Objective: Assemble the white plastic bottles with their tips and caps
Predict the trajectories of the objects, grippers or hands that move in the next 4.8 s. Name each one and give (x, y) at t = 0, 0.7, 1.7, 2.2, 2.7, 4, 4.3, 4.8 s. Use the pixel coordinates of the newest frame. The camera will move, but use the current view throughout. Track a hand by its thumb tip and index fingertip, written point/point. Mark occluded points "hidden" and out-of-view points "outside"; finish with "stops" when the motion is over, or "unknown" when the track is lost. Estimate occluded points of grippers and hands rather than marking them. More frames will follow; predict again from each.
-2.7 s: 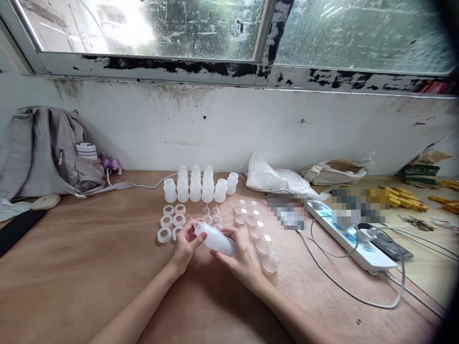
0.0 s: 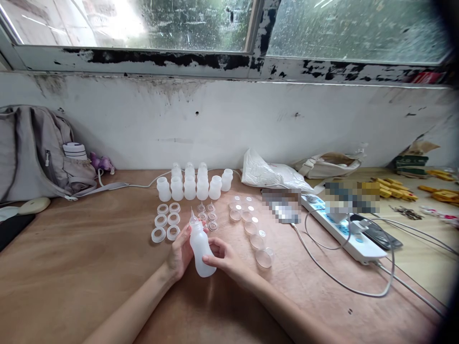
white plastic bottle: (203, 254) (199, 258) (201, 266) (201, 259) (199, 258) (198, 257) (204, 255) (206, 249)
clear tip with white collar: (195, 224) (202, 227) (215, 238) (219, 237) (219, 237) (216, 235) (219, 236) (219, 238)
left hand: (190, 225)/(200, 221) (205, 239)/(211, 234) (213, 256)/(217, 247) (210, 245)/(215, 245) (206, 241)/(213, 247) (204, 239)/(213, 243) (216, 254)/(214, 234) (218, 259)/(215, 246)
right hand: (204, 259)/(200, 245) (220, 234)/(216, 229) (220, 246)/(212, 233) (222, 241)/(216, 228) (224, 247)/(217, 228) (223, 242)/(216, 222) (219, 241)/(215, 227) (218, 244)/(215, 233)

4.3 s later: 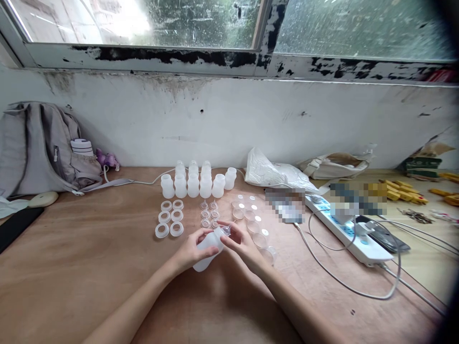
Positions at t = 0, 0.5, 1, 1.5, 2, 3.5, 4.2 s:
white plastic bottle: (207, 251) (209, 246) (213, 268) (222, 258) (223, 276) (203, 233) (205, 236)
clear tip with white collar: (222, 233) (222, 235) (230, 248) (234, 246) (239, 249) (212, 220) (222, 225)
clear plastic cap: (238, 211) (238, 211) (238, 211) (238, 211) (238, 211) (234, 209) (229, 221)
left hand: (219, 250)/(217, 231) (221, 255)/(218, 243) (227, 279)/(228, 268) (232, 271)/(229, 255) (238, 284)/(239, 276) (213, 239)/(207, 229) (214, 244)/(209, 228)
right hand: (222, 238)/(218, 224) (221, 241)/(218, 230) (221, 250)/(221, 245) (223, 241)/(229, 248) (227, 247)/(231, 252) (238, 211)/(239, 202) (236, 223)/(234, 212)

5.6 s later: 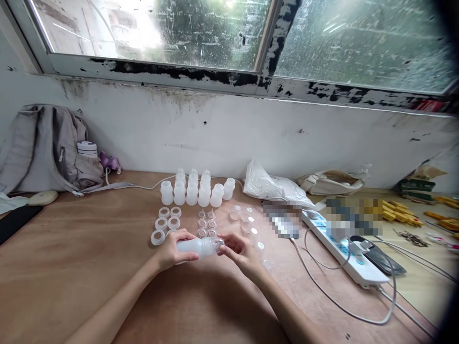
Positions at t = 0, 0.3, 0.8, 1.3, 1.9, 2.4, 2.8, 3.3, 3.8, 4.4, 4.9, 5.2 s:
white plastic bottle: (191, 249) (191, 248) (192, 247) (195, 243) (218, 166) (217, 184) (216, 184) (218, 181) stops
clear tip with white collar: (210, 247) (210, 247) (211, 244) (213, 232) (226, 155) (220, 173) stops
clear plastic cap: (217, 247) (217, 247) (217, 244) (219, 228) (228, 152) (221, 171) stops
white collar ring: (172, 234) hidden hidden hidden hidden hidden hidden hidden (184, 240) (202, 245) stops
clear silicone tip: (212, 232) (212, 232) (212, 232) (212, 232) (212, 232) (212, 232) (212, 232) (212, 232) (213, 233) (209, 242) (207, 243) (205, 247)
left hand: (199, 258)/(199, 243) (200, 257)/(199, 242) (201, 257)/(198, 238) (199, 248)/(191, 225) (181, 233)/(187, 230) (179, 230)/(185, 227) (178, 230)/(183, 223) (183, 235)/(189, 226) (192, 240)/(193, 232) (202, 239)/(204, 237) stops
right hand: (222, 248)/(218, 239) (219, 250)/(218, 241) (219, 246)/(217, 235) (221, 232)/(220, 218) (223, 154)/(225, 147) (219, 175)/(219, 170) (218, 176)/(218, 170) (221, 173)/(221, 167) (214, 236)/(212, 229) (216, 246)/(210, 239) (212, 248)/(206, 238) (212, 258)/(204, 240)

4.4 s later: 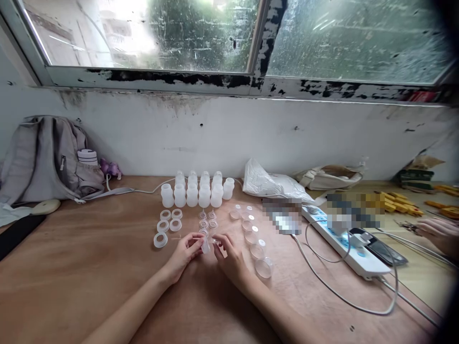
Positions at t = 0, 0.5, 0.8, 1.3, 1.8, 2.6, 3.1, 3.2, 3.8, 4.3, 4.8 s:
clear silicone tip: (211, 242) (209, 244) (207, 247) (204, 247) (206, 249) (208, 247) (207, 246) (207, 246) (207, 250) (207, 255) (207, 249)
left hand: (203, 239)/(206, 237) (202, 238)/(204, 236) (204, 240)/(205, 238) (199, 236)/(206, 237) (202, 238)/(208, 240) (207, 248)/(209, 247) (207, 250)/(208, 243) (206, 250)/(207, 243) (206, 252)/(206, 248) (207, 247)/(206, 251) (207, 249)/(206, 246)
right hand: (217, 245)/(212, 239) (213, 248)/(207, 238) (215, 258)/(206, 240) (217, 244)/(213, 236) (210, 247)/(210, 246) (209, 247)/(210, 248) (209, 248)/(207, 244) (209, 249)/(207, 244) (208, 251)/(208, 250) (210, 247)/(209, 252) (210, 248)/(208, 248)

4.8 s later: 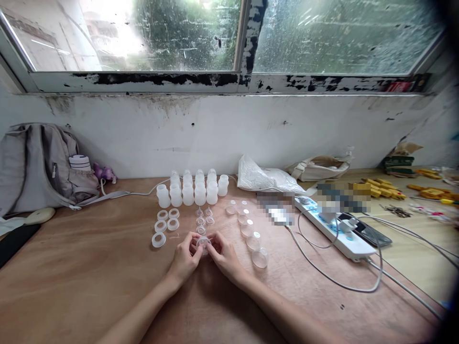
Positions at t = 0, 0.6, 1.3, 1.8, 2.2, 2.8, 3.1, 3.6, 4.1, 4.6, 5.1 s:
white collar ring: (204, 244) (203, 248) (203, 247) (202, 247) (196, 245) (191, 238) (190, 237) (188, 232) stops
clear silicone tip: (204, 245) (203, 248) (205, 246) (206, 247) (198, 244) (192, 237) (190, 236) (186, 230) (189, 231) (188, 231) (185, 228)
white plastic bottle: (223, 185) (223, 185) (223, 185) (223, 185) (223, 185) (222, 185) (224, 186) (209, 227) (201, 247) (206, 241) (208, 246)
left hand: (204, 245)/(203, 242) (203, 246)/(202, 248) (200, 247)/(202, 240) (205, 245)/(202, 240) (200, 247)/(201, 238) (194, 235)/(196, 231) (193, 235)/(195, 231) (188, 231)/(190, 225) (187, 231)/(190, 225) (190, 232)/(192, 227) (187, 229)/(191, 225)
right hand: (207, 244)/(205, 244) (206, 246)/(209, 251) (210, 235)/(208, 237) (210, 236)/(210, 238) (211, 237)/(210, 237) (226, 184)/(225, 176) (227, 183)/(227, 184) (213, 225)/(217, 212) (200, 257)/(199, 234) (209, 250)/(203, 227) (209, 241)/(207, 242)

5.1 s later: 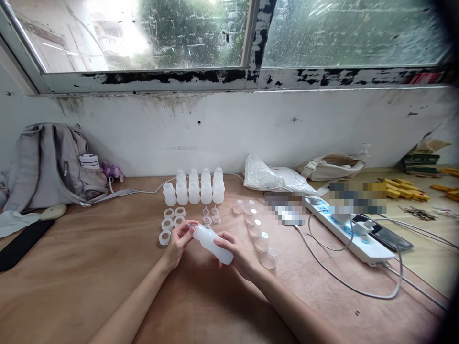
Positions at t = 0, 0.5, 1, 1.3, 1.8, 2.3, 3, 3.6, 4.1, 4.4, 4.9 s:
white collar ring: (197, 230) (197, 233) (195, 236) (197, 233) (196, 232) (198, 233) (200, 232) (196, 232) (194, 244) (194, 238) (193, 223)
clear silicone tip: (192, 227) (193, 230) (191, 233) (192, 230) (191, 229) (193, 230) (195, 227) (191, 227) (190, 239) (191, 233) (190, 215)
white plastic bottle: (215, 246) (215, 247) (212, 250) (214, 249) (213, 248) (214, 249) (215, 245) (211, 245) (207, 261) (205, 261) (197, 244)
left hand: (194, 228)/(198, 224) (194, 228)/(199, 222) (197, 232)/(195, 220) (198, 236)/(194, 218) (196, 232)/(195, 220) (197, 236)/(197, 219) (199, 230)/(197, 222) (197, 230)/(203, 223) (201, 239)/(201, 240) (200, 235)/(203, 237) (196, 228)/(201, 224)
right hand: (216, 240)/(214, 241) (216, 239)/(214, 240) (213, 242)/(211, 242) (215, 240)/(212, 241) (214, 241)/(213, 240) (215, 241)/(213, 240) (212, 249)/(215, 236) (207, 255)/(210, 237) (201, 270)/(202, 262) (199, 267)/(198, 262) (210, 248)/(206, 243)

